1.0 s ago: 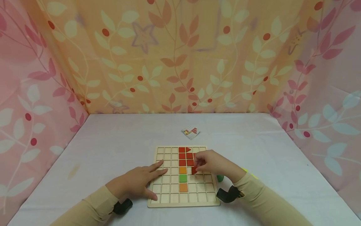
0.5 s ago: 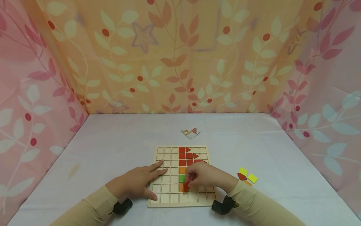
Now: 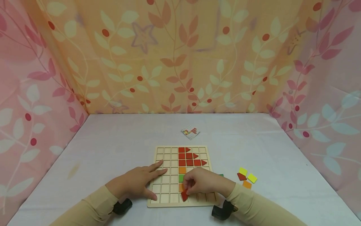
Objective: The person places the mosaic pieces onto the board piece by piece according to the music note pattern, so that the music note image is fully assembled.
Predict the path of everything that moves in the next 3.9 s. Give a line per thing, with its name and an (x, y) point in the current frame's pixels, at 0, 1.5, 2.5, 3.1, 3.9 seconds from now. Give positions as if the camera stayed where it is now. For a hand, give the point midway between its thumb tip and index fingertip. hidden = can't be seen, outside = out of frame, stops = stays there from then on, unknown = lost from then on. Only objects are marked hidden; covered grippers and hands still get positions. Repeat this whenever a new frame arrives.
right hand: (185, 194) (179, 199) (191, 178) (219, 166) (240, 177)

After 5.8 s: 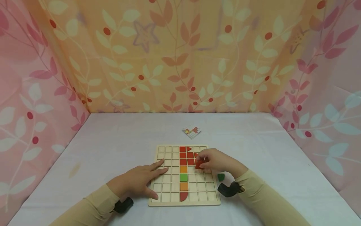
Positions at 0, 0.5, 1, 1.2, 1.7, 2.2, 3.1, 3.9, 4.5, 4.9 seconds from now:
red quarter-circle tile: (199, 163) (181, 171) (170, 175) (169, 176) (168, 177) stops
red quarter-circle tile: (240, 190) (240, 190) (240, 190) (240, 190) (240, 190) (240, 190) (240, 190) (240, 190) (239, 189) (237, 184)
right hand: (198, 167) (177, 171) (168, 174) (166, 174) (167, 176) (168, 176) (201, 167) (237, 184) (238, 192) (235, 186)

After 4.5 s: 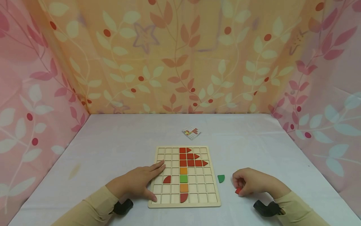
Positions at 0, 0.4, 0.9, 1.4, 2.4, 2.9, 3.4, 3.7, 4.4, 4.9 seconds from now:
red quarter-circle tile: (239, 190) (237, 185) (231, 177) (232, 170) (186, 171) (176, 177) (175, 179) stops
right hand: (238, 193) (235, 187) (231, 179) (230, 175) (184, 170) (174, 175) (173, 177) (173, 179) (175, 176) (194, 163)

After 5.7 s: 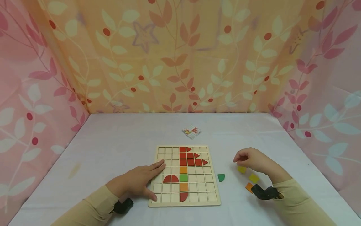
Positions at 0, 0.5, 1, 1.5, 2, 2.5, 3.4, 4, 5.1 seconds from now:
yellow square tile: (242, 169) (241, 169) (238, 167) (210, 167) (182, 178) (175, 183) (175, 187) stops
right hand: (235, 165) (241, 171) (239, 169) (210, 166) (183, 177) (175, 182) (175, 186) (201, 169) (254, 180)

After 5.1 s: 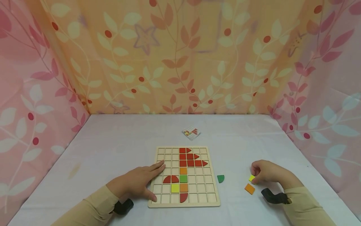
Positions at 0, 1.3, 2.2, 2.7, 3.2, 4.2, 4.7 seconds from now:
yellow square tile: (252, 178) (211, 174) (176, 193) (175, 198) stops
right hand: (254, 181) (209, 174) (176, 192) (174, 197) (175, 198) (203, 173) (236, 173)

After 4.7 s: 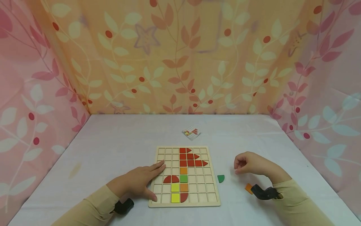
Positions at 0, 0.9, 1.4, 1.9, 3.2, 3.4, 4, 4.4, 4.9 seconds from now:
orange square tile: (249, 188) (249, 188) (248, 188) (219, 174) (168, 183) (167, 184) (167, 188) stops
right hand: (236, 172) (251, 189) (250, 187) (218, 174) (167, 182) (167, 184) (168, 186) (168, 186) (185, 172)

